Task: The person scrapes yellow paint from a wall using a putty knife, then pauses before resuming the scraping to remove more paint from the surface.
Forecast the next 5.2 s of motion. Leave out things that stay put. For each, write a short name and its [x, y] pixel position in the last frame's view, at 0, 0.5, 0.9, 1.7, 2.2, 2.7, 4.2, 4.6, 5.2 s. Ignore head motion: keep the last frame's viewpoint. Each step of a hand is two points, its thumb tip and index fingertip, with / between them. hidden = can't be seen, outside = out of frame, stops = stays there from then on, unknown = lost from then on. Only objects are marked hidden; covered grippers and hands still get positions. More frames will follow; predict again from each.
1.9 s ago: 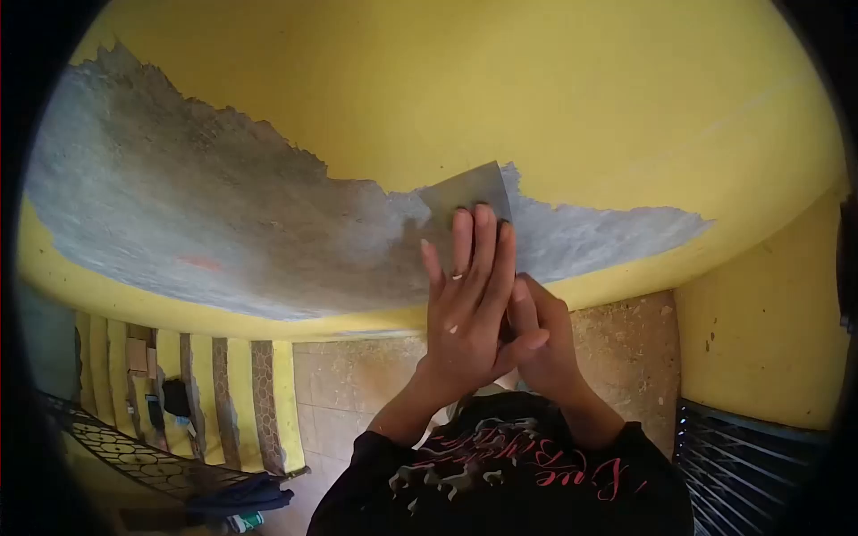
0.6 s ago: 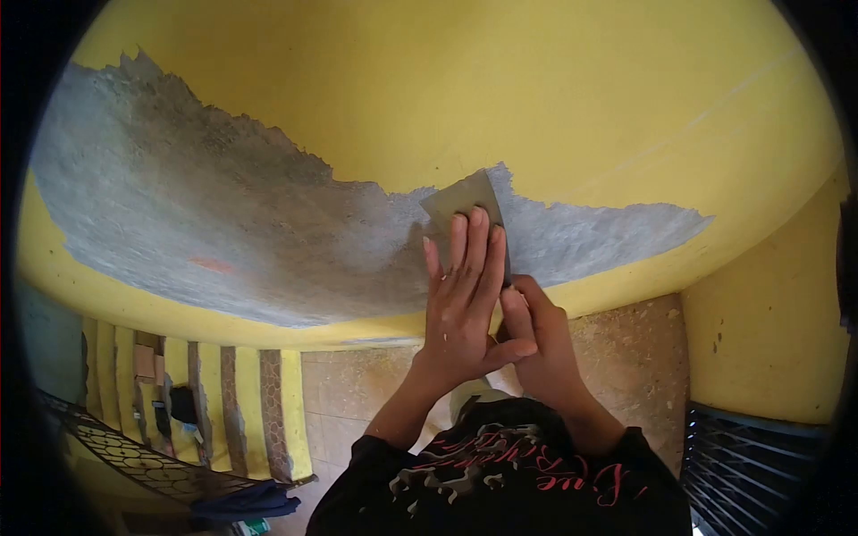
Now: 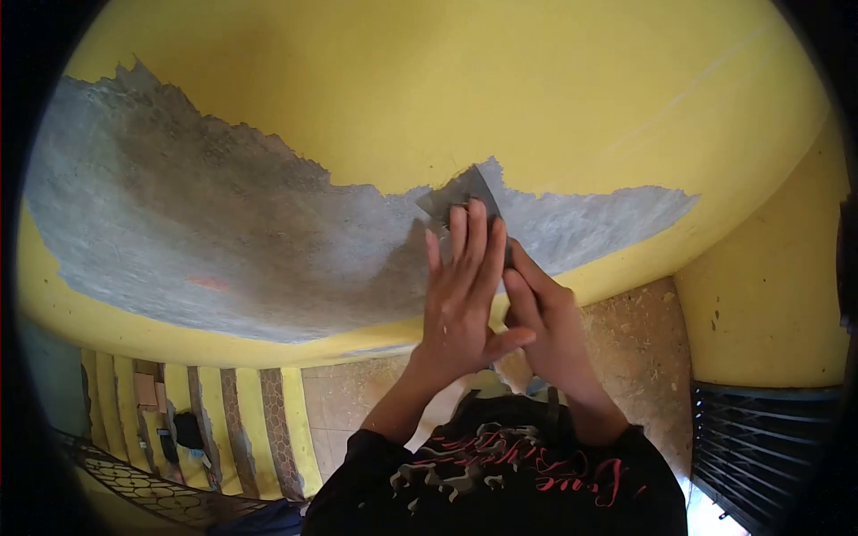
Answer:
metal putty knife: [476, 221] [475, 218] [478, 216] [475, 215] [474, 217] [483, 222] [493, 223] [491, 219] [488, 215]
left hand: [543, 330]/[490, 221] [545, 329]/[491, 218] [553, 314]/[493, 214] [556, 327]/[491, 217] [537, 327]/[488, 212] [531, 340]/[498, 227] [541, 303]/[520, 229] [535, 287]/[512, 212] [537, 299]/[514, 217]
right hand: [509, 281]/[506, 242] [504, 279]/[496, 264] [512, 273]/[509, 265] [507, 287]/[507, 272] [506, 279]/[500, 267] [506, 293]/[495, 286] [523, 291]/[521, 277] [519, 279]/[517, 266] [512, 279]/[509, 256]

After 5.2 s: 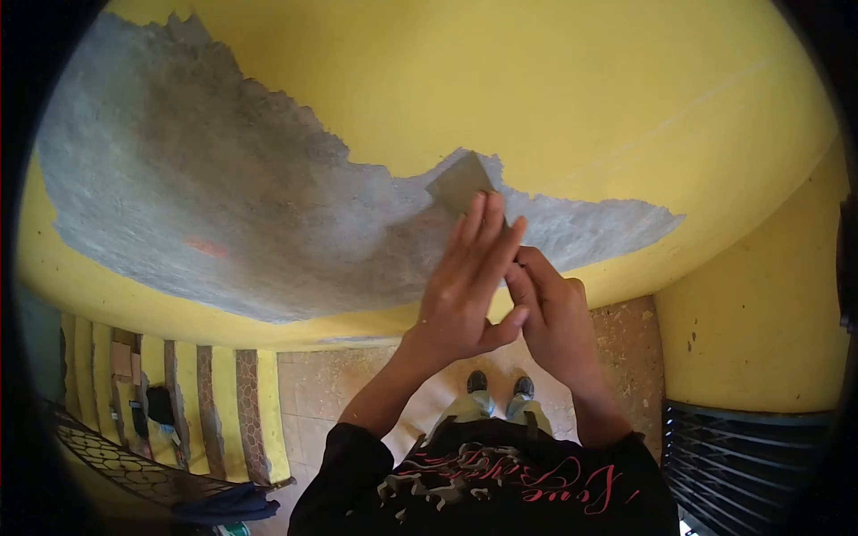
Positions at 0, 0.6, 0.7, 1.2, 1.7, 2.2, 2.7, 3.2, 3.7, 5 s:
metal putty knife: [483, 208] [476, 212] [469, 207] [476, 209] [472, 203] [489, 206] [473, 224] [470, 203] stops
left hand: [521, 289]/[507, 211] [521, 292]/[506, 219] [512, 281]/[495, 209] [517, 299]/[515, 225] [520, 292]/[519, 221] [528, 307]/[522, 228] [506, 292]/[470, 202] [519, 285]/[474, 196] [530, 300]/[487, 202] [523, 313]/[495, 212]
right hand: [500, 269]/[498, 248] [492, 264]/[487, 254] [497, 278]/[491, 266] [500, 283]/[497, 264] [503, 265]/[506, 256] [516, 270]/[516, 259] [484, 297]/[486, 284] [492, 254]/[496, 253] [498, 264]/[501, 255] [484, 266]/[488, 252]

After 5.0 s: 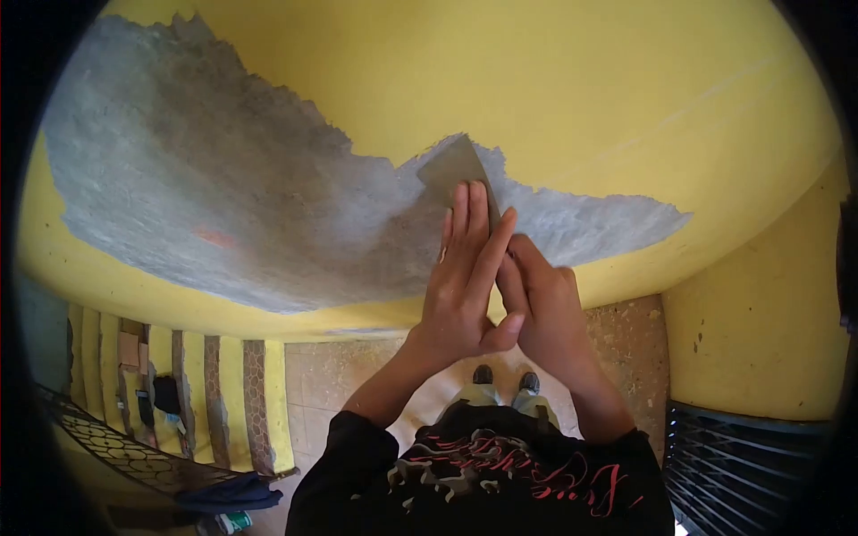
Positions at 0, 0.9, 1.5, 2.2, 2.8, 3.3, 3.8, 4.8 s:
metal putty knife: [473, 196] [445, 199] [462, 198] [466, 200] [479, 228] [605, 483] [588, 383] [591, 372]
left hand: [524, 306]/[498, 205] [486, 297]/[462, 201] [488, 298]/[485, 217] [500, 311]/[482, 220] [495, 310]/[489, 245] [415, 369]/[407, 367] [479, 355]/[476, 342] [438, 395]/[431, 389]
right hand: [487, 259]/[492, 244] [456, 259]/[456, 255] [473, 269]/[477, 262] [485, 266]/[486, 254] [495, 277]/[495, 277] [600, 483]/[598, 486] [585, 381]/[588, 383] [585, 378]/[590, 367]

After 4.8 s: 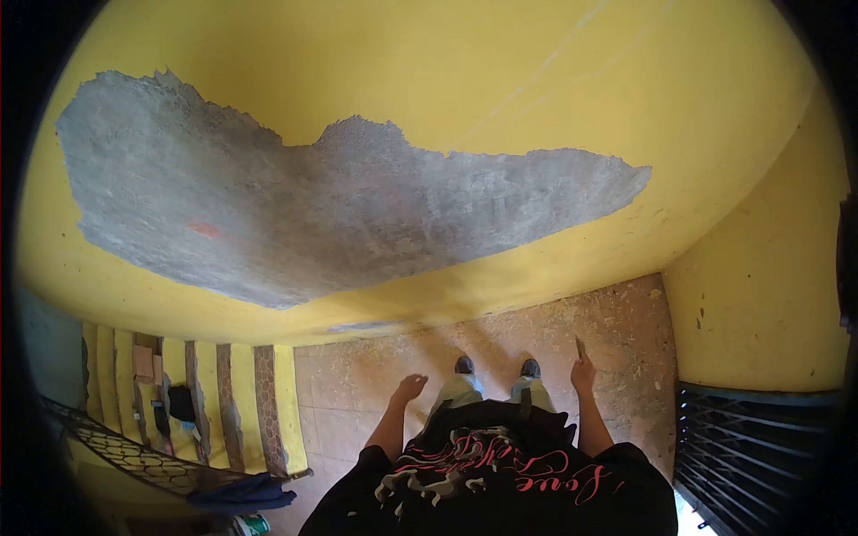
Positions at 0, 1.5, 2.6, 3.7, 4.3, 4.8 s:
metal putty knife: [582, 352] [435, 194] [416, 187] [433, 174] [422, 191] [435, 179]
left hand: [429, 382]/[423, 377] [408, 222]/[446, 215] [392, 218]/[423, 217] [404, 206]/[419, 235] [410, 200]/[431, 228] [420, 192]/[436, 224]
right hand: [576, 358]/[581, 347] [410, 245]/[432, 204] [396, 245]/[412, 197] [414, 234]/[435, 192] [416, 237]/[434, 191] [422, 232]/[440, 190]

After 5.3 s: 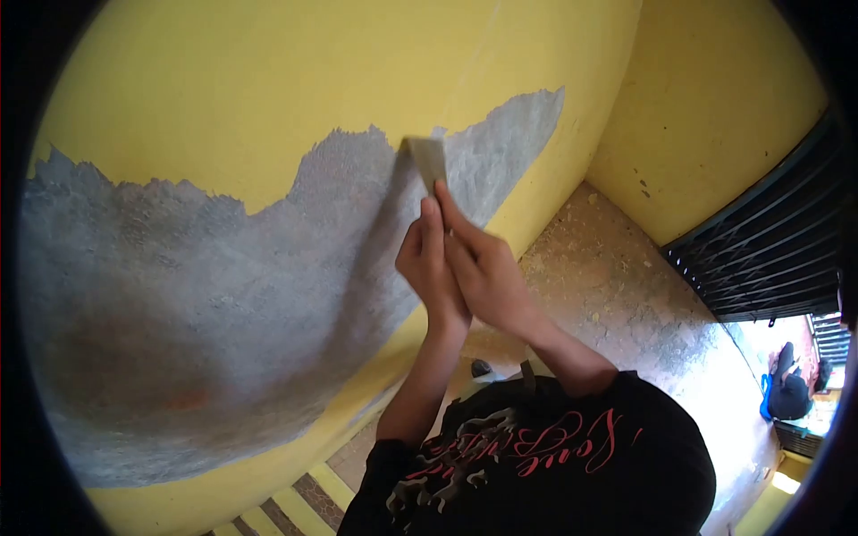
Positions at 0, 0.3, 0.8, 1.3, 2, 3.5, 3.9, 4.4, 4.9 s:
metal putty knife: [434, 176] [445, 165] [462, 147] [461, 147] [444, 176] [468, 148] [457, 161] [467, 154] [474, 149]
left hand: [424, 193]/[452, 225] [429, 195]/[453, 214] [444, 180]/[469, 207] [447, 173]/[468, 205] [446, 205]/[468, 198] [459, 180]/[477, 180] [458, 185]/[474, 188] [465, 172]/[488, 192] [465, 176]/[485, 185]
right hand: [452, 239]/[443, 187] [454, 231]/[447, 182] [468, 217]/[462, 171] [471, 212]/[465, 167] [463, 231]/[452, 184] [473, 202]/[468, 159] [472, 206]/[467, 163] [480, 198]/[471, 159] [477, 198]/[472, 162]

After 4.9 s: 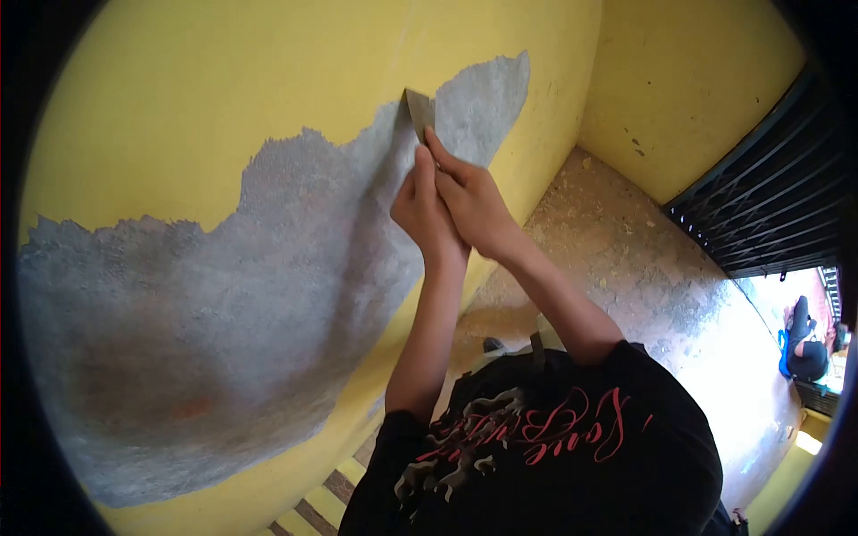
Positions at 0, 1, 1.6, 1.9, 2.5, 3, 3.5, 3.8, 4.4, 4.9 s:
metal putty knife: [425, 127] [485, 111] [564, 212] [578, 234] [425, 250] [311, 235] [302, 225] [300, 219] [295, 222] [289, 241]
left hand: [418, 157]/[442, 162] [491, 150]/[487, 149] [456, 454]/[459, 465] [470, 361]/[464, 360] [413, 303]/[418, 277] [298, 250]/[349, 219] [290, 238]/[336, 221] [286, 234]/[338, 224] [279, 237]/[335, 222] [275, 245]/[328, 248]
right hand: [435, 177]/[428, 141] [491, 152]/[488, 127] [543, 225]/[543, 215] [577, 241]/[581, 244] [444, 283]/[442, 282] [344, 264]/[352, 289] [349, 263]/[352, 296] [353, 259]/[356, 291] [356, 262]/[368, 287] [342, 284]/[357, 318]

